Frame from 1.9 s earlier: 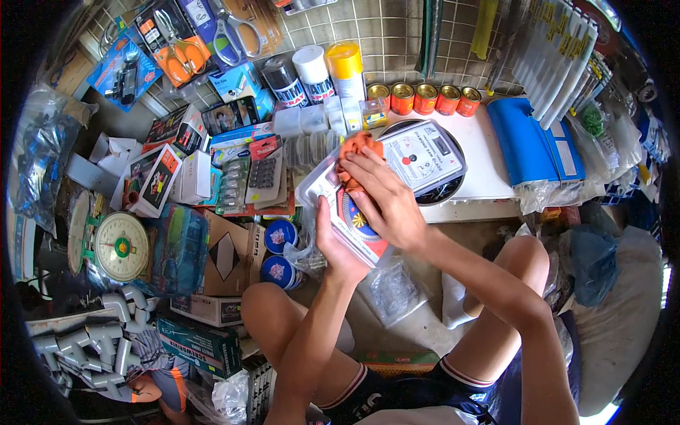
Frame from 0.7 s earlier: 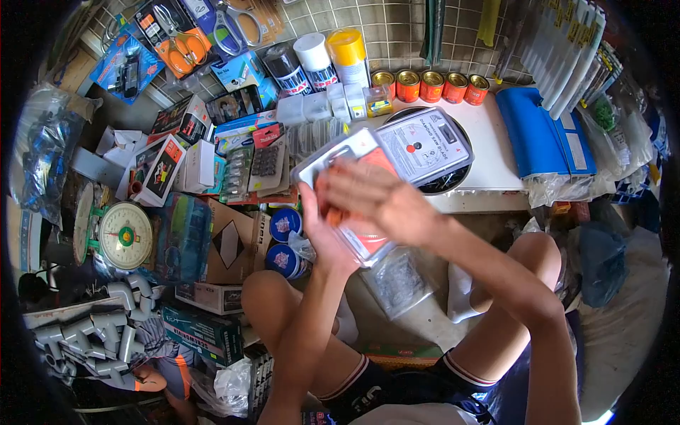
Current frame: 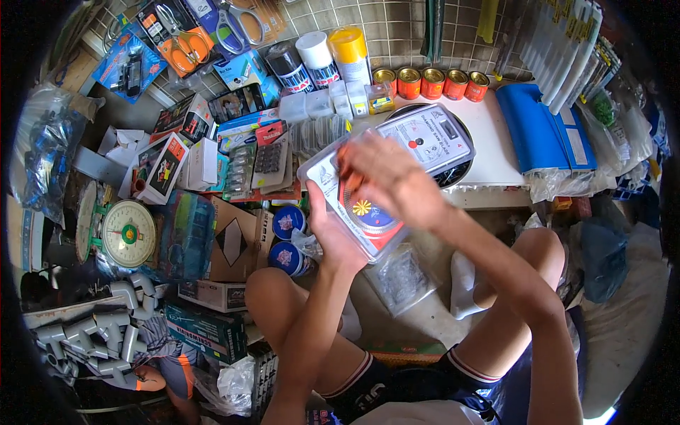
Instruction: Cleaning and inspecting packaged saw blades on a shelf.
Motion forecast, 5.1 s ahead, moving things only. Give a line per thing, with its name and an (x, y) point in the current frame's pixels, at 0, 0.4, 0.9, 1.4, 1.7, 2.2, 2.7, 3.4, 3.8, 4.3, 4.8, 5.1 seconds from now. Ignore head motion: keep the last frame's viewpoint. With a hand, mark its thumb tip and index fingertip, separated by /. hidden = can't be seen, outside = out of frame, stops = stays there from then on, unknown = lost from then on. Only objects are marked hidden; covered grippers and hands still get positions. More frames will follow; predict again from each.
diamond saw blade in clear plastic pack: (356, 199) (362, 200) (339, 187) (336, 186) (345, 186) (329, 188) (337, 188) (350, 190) (344, 188) (377, 214) (362, 203) (367, 213)
small orange cloth: (348, 168) (357, 155) (362, 175) (367, 176) (376, 173) (352, 220) (370, 184) (370, 215) (369, 233) (352, 195) (356, 172) (359, 158)
left hand: (298, 178)/(345, 150) (306, 178)/(356, 150) (286, 176)/(338, 146) (281, 179)/(328, 148) (292, 180)/(334, 151) (268, 191)/(309, 154) (282, 190)/(321, 156) (287, 187)/(329, 156) (285, 185)/(327, 153) (312, 184)/(358, 161) (322, 176)/(360, 155) (321, 186)/(353, 155)
right hand: (364, 193)/(356, 153) (363, 178)/(363, 142) (367, 187)/(376, 160) (369, 189)/(384, 184) (375, 175)/(391, 167) (361, 213)/(373, 203) (371, 185)/(381, 186) (364, 237)/(371, 233) (375, 216)/(387, 217) (349, 183)/(362, 184) (336, 176)/(354, 178) (330, 163)/(349, 168)

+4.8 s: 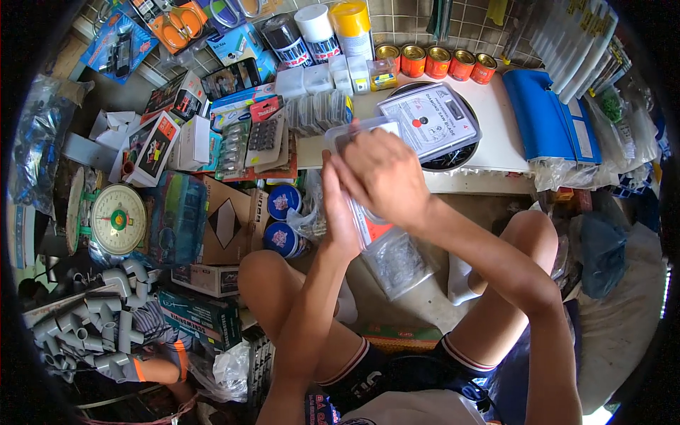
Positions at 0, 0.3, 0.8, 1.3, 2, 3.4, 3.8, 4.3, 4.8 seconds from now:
diamond saw blade in clear plastic pack: (367, 183) (372, 193) (370, 169) (369, 179) (318, 158) (360, 176) (373, 197) (368, 181) (341, 173)
small orange cloth: (361, 149) (364, 134) (370, 110) (374, 133) (391, 169) hidden hidden (369, 127) (367, 175)
left hand: (325, 152)/(365, 132) (324, 163)/(358, 132) (359, 163)/(343, 119) (330, 155)/(337, 118) (272, 159)/(299, 131) (310, 159)/(345, 129) (323, 162)/(374, 143) (320, 164)/(343, 124) (305, 164)/(345, 135)
right hand: (340, 153)/(358, 156) (334, 139)/(354, 144) (372, 95)/(390, 104) (381, 115)/(398, 119) (393, 154)/(407, 158) (347, 192)/(361, 192) (341, 138)/(363, 147) (369, 107)/(385, 116) (370, 151)/(388, 159)

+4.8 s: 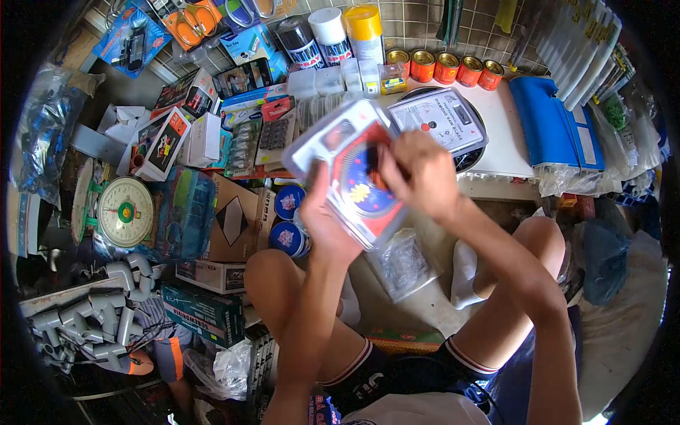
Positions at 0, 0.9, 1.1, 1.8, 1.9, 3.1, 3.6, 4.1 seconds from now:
diamond saw blade in clear plastic pack: (353, 172) (347, 166) (345, 167) (395, 199) (390, 197) (388, 167) (402, 209) (407, 200)
small orange cloth: (377, 175) (400, 161) (389, 189) (378, 142) (373, 153) hidden hidden (385, 143)
left hand: (318, 162)/(358, 135) (299, 164)/(332, 128) (306, 163)/(339, 130) (349, 167)/(394, 145) (343, 164)/(389, 144) (315, 180)/(373, 146) (354, 162)/(405, 154) (345, 162)/(395, 145)
right hand: (381, 152)/(398, 160) (398, 145)/(416, 152) (391, 159)/(410, 168) (384, 119)/(402, 128) (379, 145)/(397, 150) (376, 235)/(382, 233) (377, 153)/(393, 155) (389, 122)/(404, 125)

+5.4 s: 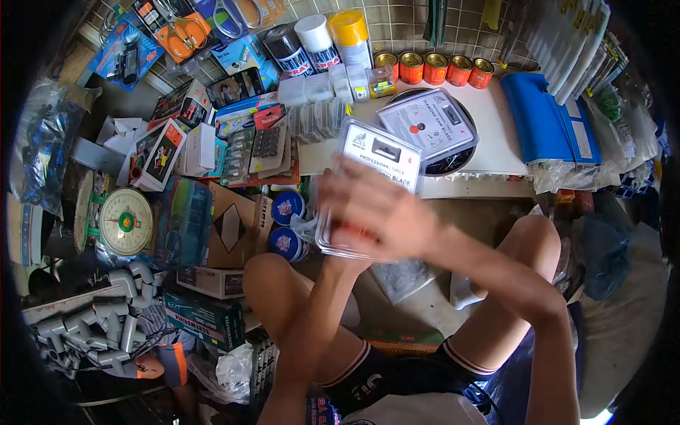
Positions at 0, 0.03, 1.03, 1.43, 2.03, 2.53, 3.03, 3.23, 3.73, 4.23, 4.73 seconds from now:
diamond saw blade in clear plastic pack: (370, 189) (373, 190) (361, 186) (372, 188) (320, 179) (351, 189) (363, 192) (388, 203) (359, 191) (391, 205) (351, 191)
small orange cloth: (351, 229) (349, 253) (345, 124) (357, 131) (330, 211) (353, 184) (344, 178) (340, 176) (355, 148) (335, 166) (361, 159)
left hand: (328, 184)/(372, 161) (329, 190)/(367, 166) (306, 175)/(343, 134) (315, 177)/(349, 145) (269, 179)/(318, 140) (289, 177)/(338, 147) (320, 189)/(355, 160) (348, 177)/(376, 155) (311, 175)/(357, 147) (338, 184)/(374, 161) (292, 182)/(338, 147)
right hand: (350, 201)/(347, 175) (343, 224)/(334, 201) (353, 121)/(349, 93) (355, 137)/(346, 111) (342, 217)/(328, 190) (358, 216)/(333, 195) (336, 252)/(311, 238) (347, 176)/(328, 149) (359, 157)/(351, 127) (353, 154)/(339, 120) (369, 158)/(354, 123)

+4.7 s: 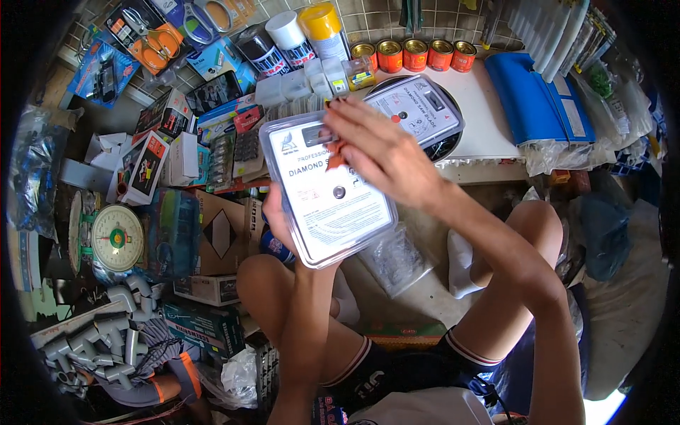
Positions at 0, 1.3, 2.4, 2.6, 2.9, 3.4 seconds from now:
diamond saw blade in clear plastic pack: (329, 189) (321, 178) (370, 199) (340, 190) (320, 188) (324, 194)
small orange cloth: (337, 155) (319, 226) (340, 169) (318, 236) (333, 217) (345, 228)
left hand: (268, 186)/(313, 145) (257, 177)/(304, 140) (306, 181)/(340, 161) (284, 180)/(339, 149) (252, 193)/(309, 147) (247, 204)/(312, 155)
right hand: (345, 153)/(326, 119) (329, 225)/(306, 193) (337, 180)/(321, 153) (336, 233)/(317, 222) (346, 224)/(333, 204) (365, 228)/(347, 218)

